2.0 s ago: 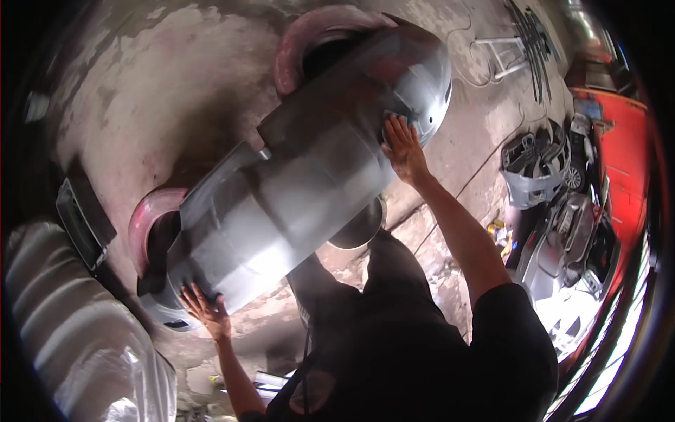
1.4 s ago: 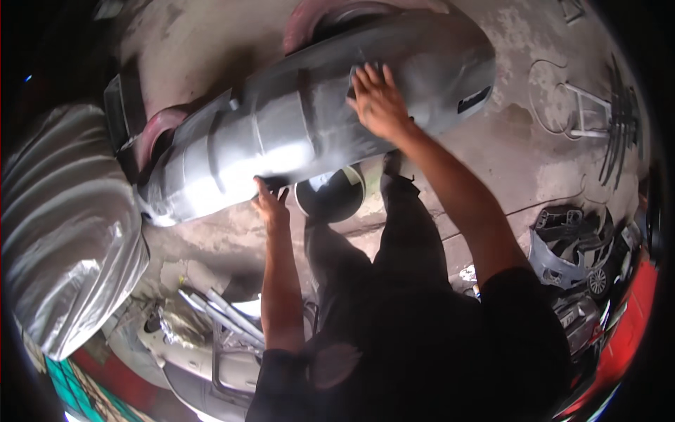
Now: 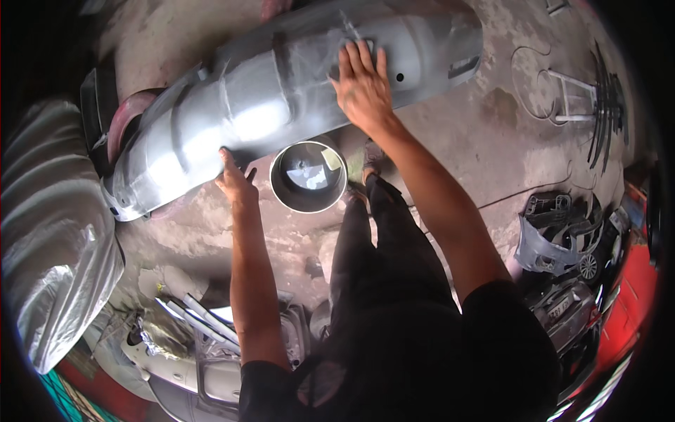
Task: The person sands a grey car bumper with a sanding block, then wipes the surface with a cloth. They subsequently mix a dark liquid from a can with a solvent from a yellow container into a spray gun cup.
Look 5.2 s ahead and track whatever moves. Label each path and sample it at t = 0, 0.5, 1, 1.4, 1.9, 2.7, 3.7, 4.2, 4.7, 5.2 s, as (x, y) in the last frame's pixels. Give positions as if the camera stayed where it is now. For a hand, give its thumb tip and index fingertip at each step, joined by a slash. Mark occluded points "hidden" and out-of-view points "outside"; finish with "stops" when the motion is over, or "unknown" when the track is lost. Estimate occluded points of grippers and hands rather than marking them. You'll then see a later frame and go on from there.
grey sandpaper sanding block: (355, 55) (359, 109) (391, 105) (394, 51) (367, 35) (419, 33) (473, 39) (426, 42) (407, 59) (418, 83)
left hand: (223, 150)/(228, 154) (219, 150)/(224, 151) (214, 150)/(225, 153) (213, 151)/(222, 154) (213, 156)/(223, 156) (214, 165)/(230, 163) (207, 162)/(222, 161) (204, 157)/(214, 158) (208, 150)/(216, 151) (209, 146)/(218, 146)
right hand: (334, 81)/(343, 52) (352, 135)/(355, 104) (369, 130)/(389, 101) (373, 68)/(387, 42) (352, 53)/(359, 33) (407, 57)/(409, 36) (469, 33)/(477, 34) (407, 63)/(418, 43) (379, 71)/(405, 51) (396, 84)/(418, 77)

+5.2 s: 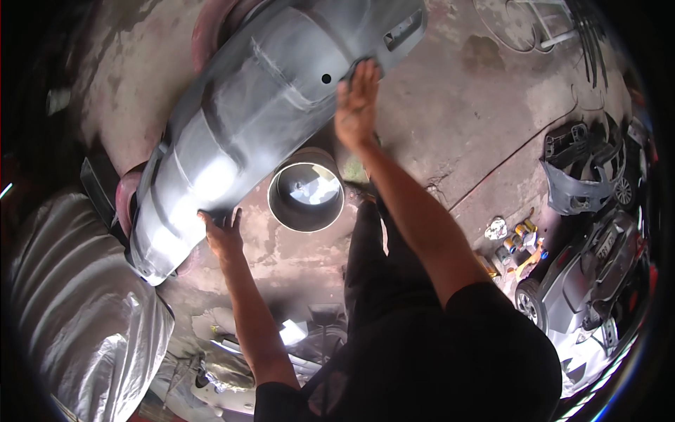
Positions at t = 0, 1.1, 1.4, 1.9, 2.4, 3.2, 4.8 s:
grey sandpaper sanding block: (363, 72) (251, 174) (274, 159) (225, 158) (196, 187) (185, 200) (182, 203)
left hand: (197, 211)/(209, 205) (207, 211)/(221, 200) (233, 245)/(241, 234) (212, 217)/(222, 208) (210, 220)/(224, 211) (213, 221)/(225, 211) (225, 209)/(228, 205)
right hand: (339, 84)/(362, 64) (275, 188)/(245, 185) (296, 166)/(264, 166) (254, 180)/(219, 172) (220, 202)/(196, 198) (209, 215)/(186, 210) (201, 209)/(187, 206)

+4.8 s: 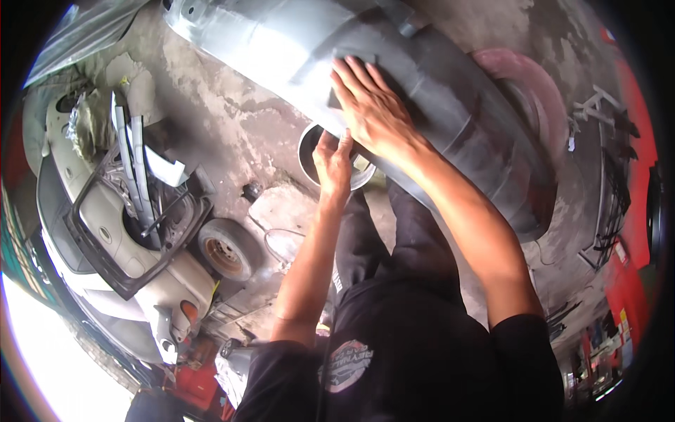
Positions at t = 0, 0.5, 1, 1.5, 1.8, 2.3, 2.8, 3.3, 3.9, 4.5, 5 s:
grey sandpaper sanding block: (348, 74) (375, 99) (352, 63) (382, 45) (462, 113) (470, 130) (430, 88) (400, 73) (446, 142) (505, 153) (512, 211)
left hand: (350, 132)/(346, 123) (352, 134)/(348, 125) (355, 132)/(351, 125) (358, 138)/(329, 119) (376, 108)/(356, 72) (414, 139)/(406, 94) (353, 128)/(329, 117) (347, 129)/(335, 125) (350, 128)/(332, 124) (365, 133)/(318, 112) (428, 200)/(442, 170)
right hand: (351, 110)/(343, 79) (366, 132)/(356, 106) (340, 100)/(342, 68) (382, 63)/(385, 38) (459, 133)/(463, 108) (466, 154)/(469, 127) (407, 128)/(415, 92) (389, 105)/(393, 77) (416, 175)/(422, 142) (493, 169)/(502, 147) (507, 224)/(516, 203)

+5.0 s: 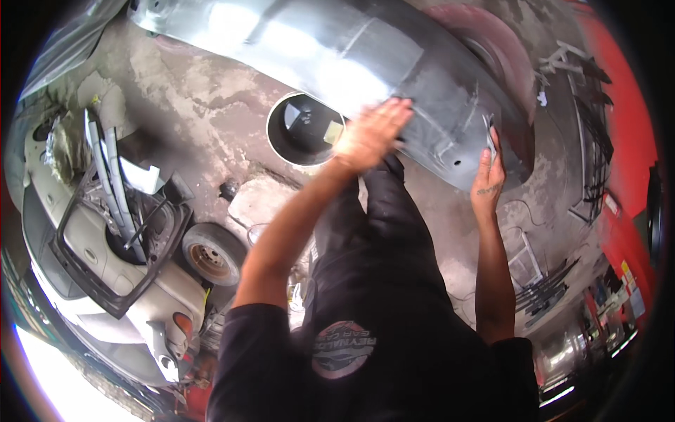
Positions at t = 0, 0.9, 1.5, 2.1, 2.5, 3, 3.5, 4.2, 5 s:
grey sandpaper sanding block: (490, 137) (476, 174) (449, 106) (429, 134) (405, 187) (381, 190) (335, 118) hidden hidden
left hand: (401, 145)/(409, 111) (355, 128)/(334, 99) (362, 129)/(354, 122) (382, 188)/(380, 182) (361, 228)/(365, 219) (346, 268)/(347, 264) (364, 270)/(362, 265) (377, 303)/(379, 301) (305, 302)/(307, 302)
right hand: (488, 150)/(493, 131) (468, 187)/(479, 164) (433, 126)/(439, 100) (455, 135)/(433, 131) (412, 190)/(401, 182) (376, 208)/(370, 200) (326, 149)/(322, 144) (347, 204)/(337, 193) (335, 303)/(336, 293)

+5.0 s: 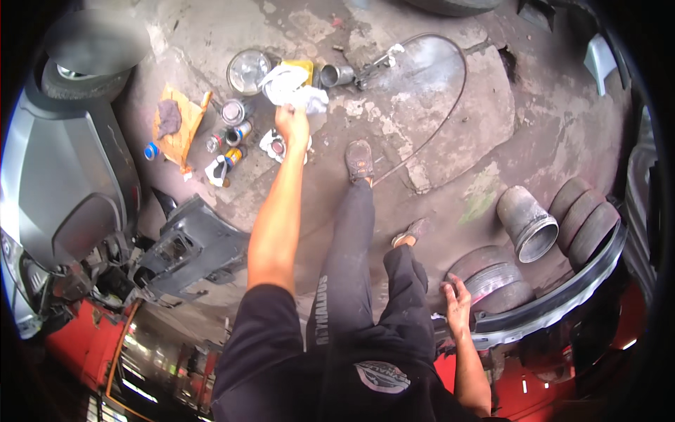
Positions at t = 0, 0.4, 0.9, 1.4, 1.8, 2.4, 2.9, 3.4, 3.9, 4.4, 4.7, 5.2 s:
white cloth: (292, 89) (456, 251) (505, 324) (517, 345) (522, 352) (517, 319) (519, 313) (509, 322) (494, 333) (493, 334) (458, 344) (453, 343)
left hand: (300, 109)/(296, 113) (413, 279)/(416, 272) (510, 304)/(509, 298) (524, 333)/(524, 319) (538, 303)/(535, 291) (539, 306)/(537, 305) (534, 307)/(534, 305) (535, 310)/(534, 307) (541, 296)/(539, 290) (542, 307)/(539, 305) (545, 308)/(540, 303) (545, 304)/(540, 297)
right hand: (447, 286)/(450, 276) (468, 249)/(465, 222) (496, 345)/(517, 336) (519, 345)/(519, 340) (517, 352)/(514, 353) (521, 316)/(520, 315) (521, 310)/(523, 311) (507, 322)/(508, 322) (496, 329)/(497, 333) (494, 329)/(496, 335) (461, 337)/(455, 341) (461, 336)/(451, 340)

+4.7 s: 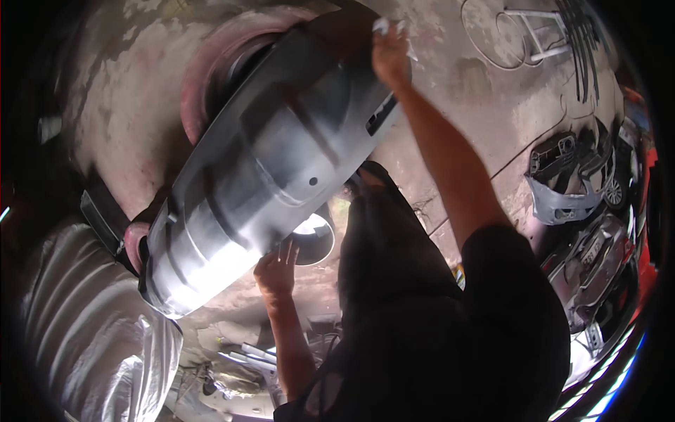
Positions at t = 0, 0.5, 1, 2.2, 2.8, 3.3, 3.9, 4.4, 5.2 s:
white cloth: (388, 31) (412, 55) (405, 51) (357, 131) (357, 142) (293, 104) (321, 56) (364, 33) (257, 170)
left hand: (270, 251)/(275, 237) (267, 247)/(272, 233) (257, 253)/(263, 245) (240, 263)/(238, 248) (280, 255)/(274, 241) (296, 251)/(290, 243) (272, 245)/(275, 224) (261, 224)/(258, 204) (289, 219)/(296, 203)
right hand: (376, 42)/(385, 27) (386, 58)/(405, 44) (392, 58)/(405, 48) (325, 148)/(339, 126) (332, 176)/(331, 151) (283, 149)/(266, 139) (337, 64)/(324, 61) (381, 30)/(363, 20) (303, 189)/(280, 197)

